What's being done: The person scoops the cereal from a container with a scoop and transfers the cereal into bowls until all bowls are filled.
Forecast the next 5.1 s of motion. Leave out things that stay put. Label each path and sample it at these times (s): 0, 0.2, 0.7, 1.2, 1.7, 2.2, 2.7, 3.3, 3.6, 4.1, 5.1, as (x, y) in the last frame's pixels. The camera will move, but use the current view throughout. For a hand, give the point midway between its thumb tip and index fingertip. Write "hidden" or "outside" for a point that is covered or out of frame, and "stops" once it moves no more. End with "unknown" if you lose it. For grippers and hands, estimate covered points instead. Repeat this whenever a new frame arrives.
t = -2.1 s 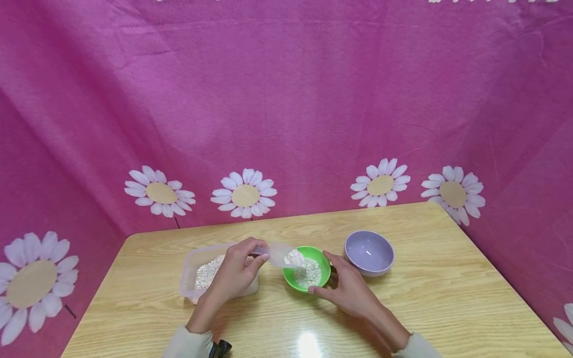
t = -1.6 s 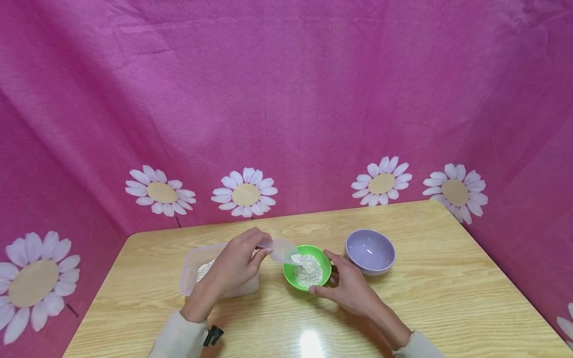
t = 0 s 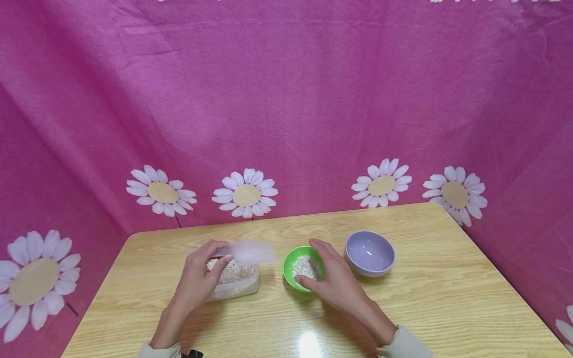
translucent plastic scoop: (245, 253) (235, 254) (205, 259) (196, 264) (202, 272) (216, 275) (224, 273) (223, 273) (215, 269) (202, 262) (222, 249)
left hand: (238, 250) (227, 252) (198, 257) (192, 260) (202, 264) (215, 269) (224, 268) (221, 268) (212, 264) (197, 258) (214, 247)
right hand: (306, 254) (299, 255) (274, 260) (255, 264) (255, 262) (254, 262) (253, 262) (255, 262) (257, 258) (259, 257) (284, 251)

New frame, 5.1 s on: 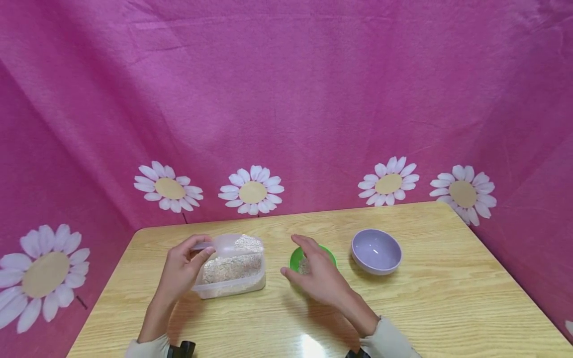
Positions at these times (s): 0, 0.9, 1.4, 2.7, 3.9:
translucent plastic scoop: (229, 246) (274, 249) (286, 257) (289, 249) (248, 249)
left hand: (221, 243) (269, 244) (282, 249) (284, 243) (240, 246)
right hand: (290, 248) (324, 256) (323, 261) (323, 262) (314, 254)

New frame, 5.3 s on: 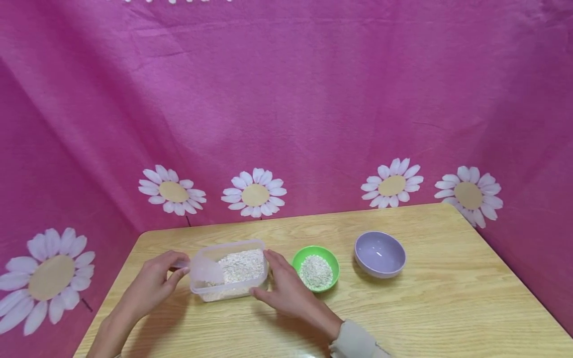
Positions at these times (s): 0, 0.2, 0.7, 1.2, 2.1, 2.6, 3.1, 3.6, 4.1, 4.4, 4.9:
translucent plastic scoop: (202, 270) (206, 273) (211, 275) (228, 273) (235, 273) (230, 269) (218, 264) (207, 258) (214, 251) (228, 249) (263, 251)
left hand: (198, 262) (203, 265) (209, 268) (226, 268) (236, 267) (229, 263) (212, 257) (201, 254) (206, 249) (221, 246) (256, 245)
right hand: (262, 264) (262, 263) (263, 262) (263, 263) (262, 263) (263, 262) (266, 259) (277, 253) (311, 249) (320, 252) (325, 260)

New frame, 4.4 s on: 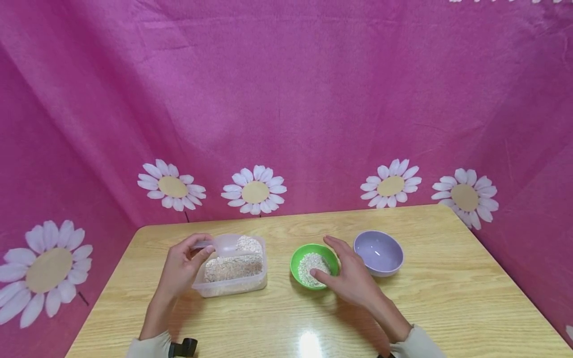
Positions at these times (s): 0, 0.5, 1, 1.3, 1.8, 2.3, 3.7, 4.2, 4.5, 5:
translucent plastic scoop: (228, 246) (263, 248) (287, 253) (293, 255) (292, 244) (284, 246) (209, 260) (202, 263) (204, 268) (225, 270)
left hand: (221, 242) (256, 242) (284, 245) (292, 248) (287, 236) (278, 240) (204, 256) (198, 256) (203, 260) (223, 265)
right hand: (320, 250) (324, 258) (326, 262) (326, 263) (326, 263) (326, 263) (280, 258) (266, 260) stops

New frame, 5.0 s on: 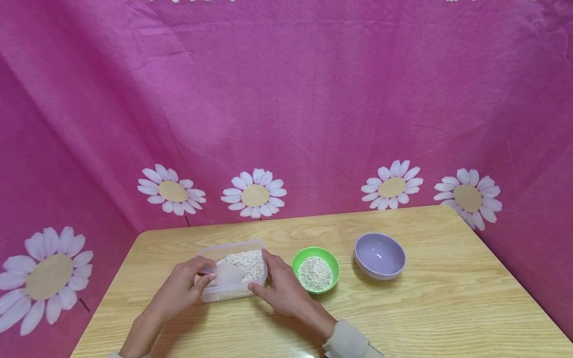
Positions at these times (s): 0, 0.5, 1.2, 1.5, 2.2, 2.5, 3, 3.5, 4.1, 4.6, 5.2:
translucent plastic scoop: (225, 274) (236, 272) (229, 266) (222, 261) (217, 254) (231, 249) (265, 248) (288, 251) (293, 256) (290, 247) (265, 249)
left hand: (223, 270) (236, 266) (223, 260) (215, 257) (209, 252) (223, 247) (257, 242) (284, 245) (291, 248) (285, 241) (258, 243)
right hand: (262, 262) (262, 262) (265, 258) (270, 255) (299, 250) (314, 253) (325, 261) (327, 265) (327, 266) (327, 266) (326, 259)

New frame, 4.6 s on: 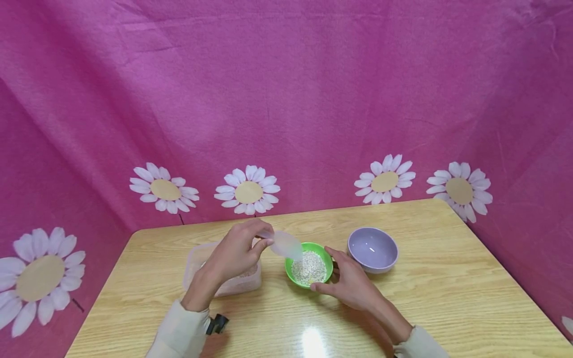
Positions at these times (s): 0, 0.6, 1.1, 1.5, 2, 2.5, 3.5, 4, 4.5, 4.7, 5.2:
translucent plastic scoop: (283, 244) (259, 246) (229, 249) (210, 257) (198, 261) (197, 262) (228, 270) (230, 269) (223, 266) (219, 264) (207, 259)
left hand: (278, 237) (252, 240) (221, 247) (203, 253) (193, 255) (195, 255) (226, 266) (229, 264) (220, 261) (215, 260) (201, 257)
right hand: (321, 261) (319, 254) (297, 251) (278, 258) (262, 263) (257, 262) (258, 261) (258, 261) (258, 259) stops

